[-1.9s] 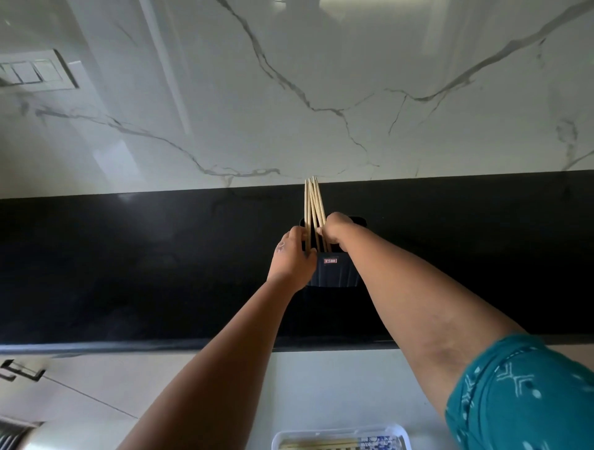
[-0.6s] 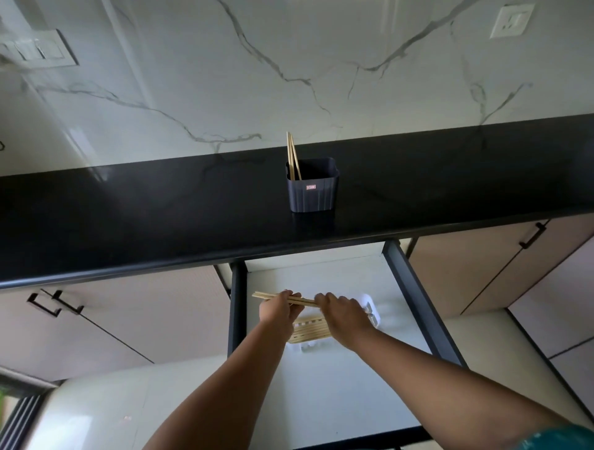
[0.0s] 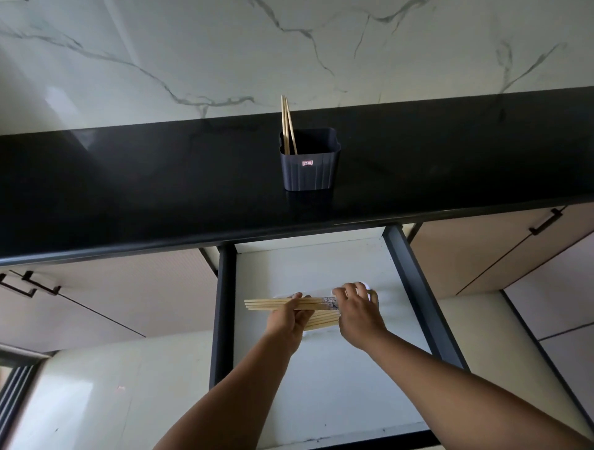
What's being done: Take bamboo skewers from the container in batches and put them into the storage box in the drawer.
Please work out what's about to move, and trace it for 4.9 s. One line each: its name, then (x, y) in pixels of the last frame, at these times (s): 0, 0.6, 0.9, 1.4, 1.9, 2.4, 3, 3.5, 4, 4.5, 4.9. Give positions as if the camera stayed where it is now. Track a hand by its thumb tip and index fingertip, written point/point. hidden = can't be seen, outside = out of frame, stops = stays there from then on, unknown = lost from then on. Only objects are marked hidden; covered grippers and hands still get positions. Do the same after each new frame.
bunch of bamboo skewers: (293, 303) (323, 301) (313, 305) hidden hidden hidden hidden hidden hidden hidden hidden
left hand: (304, 299)/(306, 297) (260, 296)/(253, 300) (283, 311)/(278, 315) (273, 305)/(277, 315) (274, 314)/(269, 304) (321, 323)/(307, 315) (318, 325)/(293, 306) (316, 328)/(291, 304) (315, 305)/(307, 291) (292, 152)/(292, 149) (283, 131)/(287, 130)
right hand: (347, 314)/(334, 294) (354, 300)/(338, 292) (339, 301)/(326, 293) (329, 309)/(331, 302) (332, 307)/(335, 296) (333, 309)/(339, 311) (331, 310)/(336, 306) (331, 313)/(339, 302) (336, 291)/(335, 288) (298, 152)/(298, 157) (298, 137)/(301, 138)

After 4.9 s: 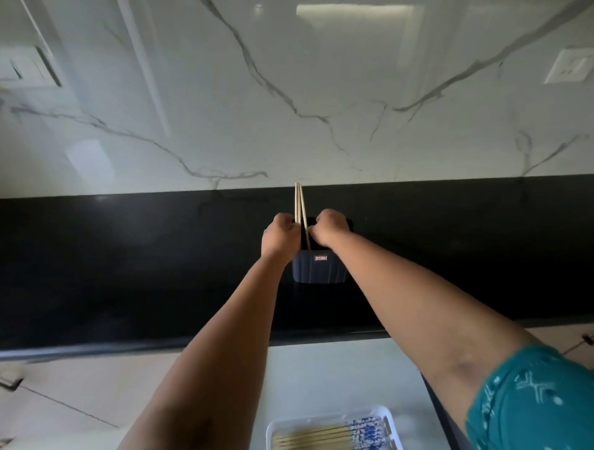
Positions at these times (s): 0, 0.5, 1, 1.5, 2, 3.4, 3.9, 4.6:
bunch of bamboo skewers: (302, 219) (293, 217) (289, 238) (281, 431) outside (317, 441) hidden hidden
left hand: (295, 227)/(300, 224) (288, 242)/(293, 226) (317, 240)/(307, 231) (273, 429)/(286, 427) (317, 441)/(327, 442) (272, 441)/outside outside/(305, 435) outside/(303, 429)
right hand: (311, 230)/(315, 231) (297, 231)/(297, 236) (307, 269)/(301, 256) outside/(360, 439) outside/(354, 448) outside/(368, 437) (362, 444)/(356, 428) (350, 443)/(350, 415)

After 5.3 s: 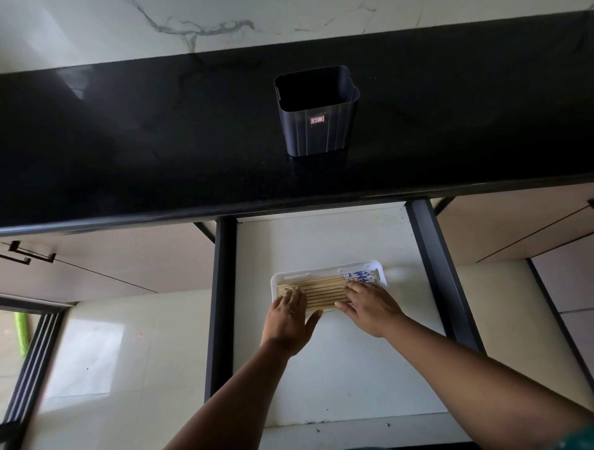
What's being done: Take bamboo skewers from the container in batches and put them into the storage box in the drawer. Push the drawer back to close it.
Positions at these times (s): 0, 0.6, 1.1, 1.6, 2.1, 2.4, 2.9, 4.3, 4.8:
white plastic storage box: (329, 290) (329, 290) (329, 299) (329, 300) (330, 300) (331, 300) (329, 299) (325, 262) (325, 262)
kitchen drawer with black handle: (336, 314) (336, 314) (336, 314) (336, 314) (336, 314) (336, 314) (336, 314) (347, 359) (334, 282)
left hand: (318, 314)/(302, 308) (300, 297)/(282, 281) (275, 313)/(283, 320) (279, 315)/(281, 309) (281, 313)/(287, 301) (279, 309)/(278, 287) (278, 303)/(267, 293) outside (289, 338)/(292, 342)
right hand: (337, 301)/(344, 286) (376, 279)/(385, 267) (383, 304)/(383, 305) (383, 305)/(380, 301) (389, 311)/(380, 295) (388, 305)/(377, 288) (385, 302)/(402, 288) outside/(406, 441) unknown

